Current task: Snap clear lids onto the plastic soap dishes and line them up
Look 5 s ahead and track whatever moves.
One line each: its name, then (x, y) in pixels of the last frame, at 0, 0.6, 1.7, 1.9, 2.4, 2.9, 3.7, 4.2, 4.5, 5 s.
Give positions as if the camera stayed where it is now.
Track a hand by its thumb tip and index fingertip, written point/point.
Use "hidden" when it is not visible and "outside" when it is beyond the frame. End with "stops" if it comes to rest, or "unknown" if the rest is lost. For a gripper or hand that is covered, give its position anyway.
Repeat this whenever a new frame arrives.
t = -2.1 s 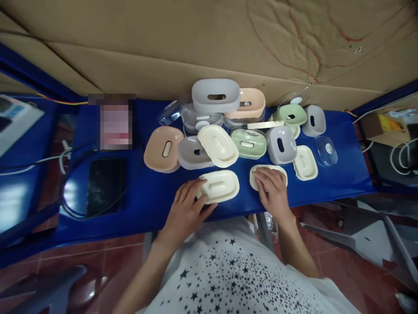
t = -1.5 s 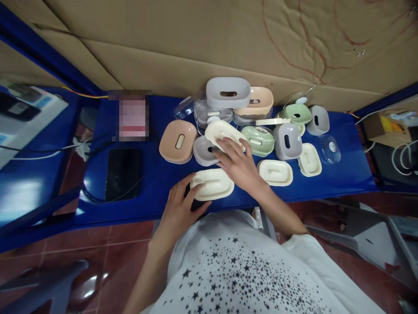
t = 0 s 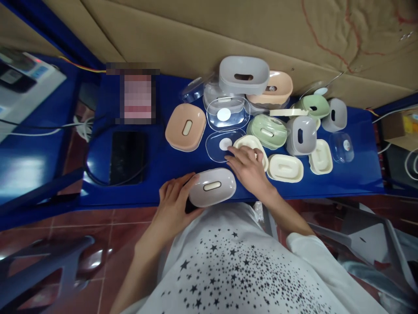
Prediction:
gray soap dish: (212, 187) (225, 178) (231, 183) (229, 183) (221, 179) (220, 180) (191, 177) (179, 168) stops
clear lid with sticker: (227, 113) hidden (231, 181) (229, 182) (221, 178) (220, 178) (191, 177) (179, 167) (181, 169) (177, 165)
cream soap dish base: (251, 153) (261, 162) (261, 162) (261, 162) (261, 162) (261, 162) (266, 161) (272, 158) (303, 162) (303, 162)
peach soap dish: (186, 127) (186, 127) (186, 127) (186, 127) (186, 127) (186, 127) (186, 127) (186, 127) (187, 126) (225, 111)
left hand: (205, 203)/(199, 176) (217, 193)/(211, 164) (224, 197)/(217, 168) (220, 196)/(218, 169) (215, 195)/(208, 163) (215, 194)/(207, 162) (189, 194)/(179, 167) (182, 188)/(180, 172) (193, 183)/(193, 171) (194, 180)/(195, 168)

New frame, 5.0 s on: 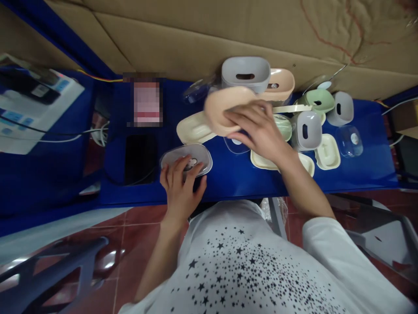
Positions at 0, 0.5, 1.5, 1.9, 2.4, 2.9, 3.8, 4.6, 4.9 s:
peach soap dish: (230, 109) (289, 125) (251, 176) (264, 169) (252, 167) (240, 180) (240, 173) (243, 168) (243, 168)
cream soap dish base: (195, 128) (198, 123) (226, 146) (235, 179) (232, 176) hidden hidden hidden hidden
clear lid with sticker: (236, 144) (236, 144) (236, 144) (236, 144) (236, 144) (236, 144) (265, 141) (243, 169) (244, 167)
left hand: (202, 177)/(203, 165) (219, 136)/(216, 128) (233, 182)/(241, 166) (243, 201)/(252, 193) (237, 194)/(247, 190) (229, 194)/(235, 180) (234, 190)/(232, 174) (235, 189)/(232, 170) (238, 188)/(234, 166)
right hand: (220, 134)/(215, 115) (263, 150)/(255, 132) (253, 190)/(240, 191) (263, 188)/(253, 180) (251, 186)/(245, 176) (254, 169)/(243, 157) (290, 151)/(279, 148) (259, 179)/(250, 163) (258, 171)/(249, 156)

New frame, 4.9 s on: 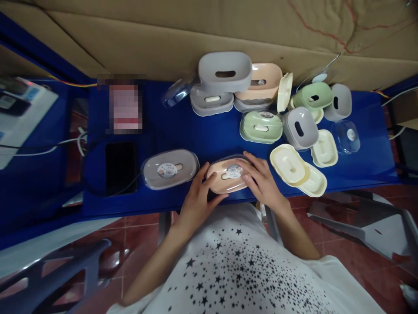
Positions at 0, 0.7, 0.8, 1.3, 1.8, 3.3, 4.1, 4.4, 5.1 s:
peach soap dish: (229, 174) (231, 172) (230, 161) (215, 134) (208, 131) stops
clear lid with sticker: (230, 173) (233, 172) (232, 161) (217, 133) (209, 129) stops
green soap dish: (261, 126) (261, 126) (261, 126) (262, 127) (252, 153) (227, 177) (236, 169) (235, 174) (230, 171)
clear lid with sticker: (265, 116) (265, 116) (265, 116) (265, 116) (265, 116) (265, 116) (249, 126) (252, 128) (253, 127)
left hand: (225, 194)/(217, 173) (222, 192)/(222, 174) (222, 195)/(230, 183) (235, 174)/(233, 151) (247, 178)/(251, 162) (220, 197)/(219, 193) (226, 186)/(234, 181) (223, 191)/(233, 185) (223, 187)/(221, 168)
right hand: (245, 176)/(235, 161) (240, 187)/(244, 164) (237, 179)/(244, 154) (262, 151)/(261, 136) (261, 170)/(250, 164) (256, 189)/(250, 175) (257, 138)/(250, 125) (242, 191)/(236, 166) (256, 144)/(252, 122)

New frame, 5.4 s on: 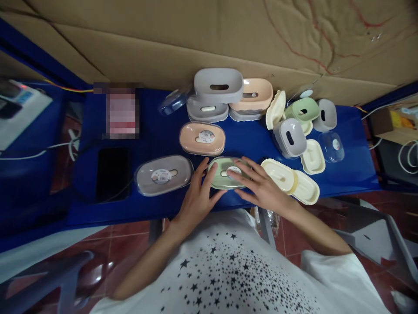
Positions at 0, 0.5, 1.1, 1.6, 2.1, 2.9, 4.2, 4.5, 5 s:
cream soap dish base: (280, 175) (280, 175) (280, 175) (280, 175) (280, 175) (281, 176) (228, 192) (246, 198) (243, 192)
green soap dish: (227, 173) (221, 176) (221, 183) (223, 191) (224, 188) (247, 146) stops
clear lid with sticker: (229, 172) (223, 175) (223, 183) (224, 191) (226, 187) (250, 145) stops
clear lid with sticker: (174, 101) (174, 101) (174, 101) (174, 101) (174, 101) (174, 101) (195, 169) (224, 176) (215, 170)
left hand: (225, 188)/(216, 164) (221, 191)/(214, 168) (218, 201)/(214, 177) (214, 210)/(215, 186) (220, 205)/(218, 182) (172, 119)/(167, 89) (195, 186)/(186, 169) (207, 191)/(217, 179) (228, 211)/(241, 204)
right hand: (238, 190)/(228, 172) (232, 192)/(220, 176) (234, 198)/(222, 190) (231, 207)/(219, 199) (232, 202)/(222, 188) (276, 183)/(277, 169) (240, 204)/(236, 193) (265, 203)/(255, 195) (282, 181)/(283, 171)

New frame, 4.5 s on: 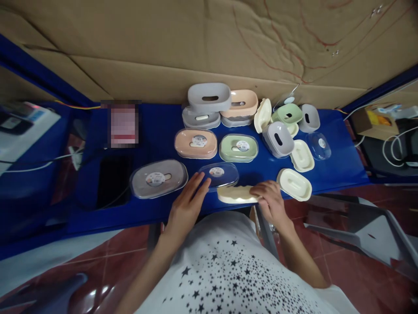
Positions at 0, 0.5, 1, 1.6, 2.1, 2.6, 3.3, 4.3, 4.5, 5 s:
cream soap dish base: (239, 194) (237, 190) (233, 197) (228, 193) hidden hidden hidden hidden hidden hidden
clear lid with sticker: (217, 175) (209, 170) (209, 170) (209, 170) (209, 170) (209, 170) (222, 176) (226, 181) (226, 180) (223, 180)
gray soap dish: (278, 139) (278, 139) (278, 139) (280, 146) (230, 195) (221, 198) (215, 193) (227, 183) (226, 182) (223, 181)
left hand: (203, 192)/(211, 178) (224, 211)/(237, 203) (222, 216)/(230, 210) (221, 211)/(226, 207) (217, 210)/(222, 195) (211, 217)/(216, 204) (210, 211)/(196, 187) (222, 199)/(222, 173) (222, 199)/(221, 171) (220, 198)/(215, 172)
right hand: (258, 199)/(249, 193) (273, 178)/(273, 169) (271, 152)/(276, 141) (282, 156)/(284, 153) (237, 210)/(224, 209) (230, 216)/(220, 209) (237, 194)/(233, 178) (237, 197)/(233, 183) (235, 196)/(231, 183) (235, 193)/(223, 185)

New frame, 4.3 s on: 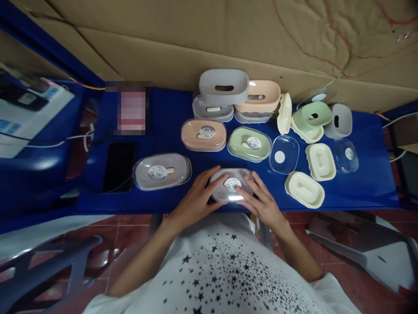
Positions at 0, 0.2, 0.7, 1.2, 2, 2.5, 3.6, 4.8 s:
clear lid with sticker: (231, 184) (231, 183) (227, 182) (217, 162) stops
gray soap dish: (231, 186) (231, 184) (227, 182) (217, 164) stops
gray soap dish: (223, 86) (223, 86) (223, 86) (222, 87) (257, 191) (249, 189) (256, 188) (240, 194)
clear lid with sticker: (284, 154) (284, 154) (284, 154) (284, 154) (284, 154) (284, 154) (284, 154) (242, 193)
left hand: (224, 201)/(228, 175) (224, 201)/(226, 173) (222, 199)/(220, 173) (215, 192)/(222, 179) (216, 199)/(226, 190) (233, 208)/(239, 202) (240, 200)/(244, 194) (231, 212)/(234, 193)
right hand: (240, 201)/(238, 188) (239, 200)/(236, 188) (238, 196)/(227, 189) (223, 122)/(218, 96) (256, 204)/(251, 195) (289, 203)/(293, 189) (263, 206)/(264, 196) (258, 199)/(251, 186)

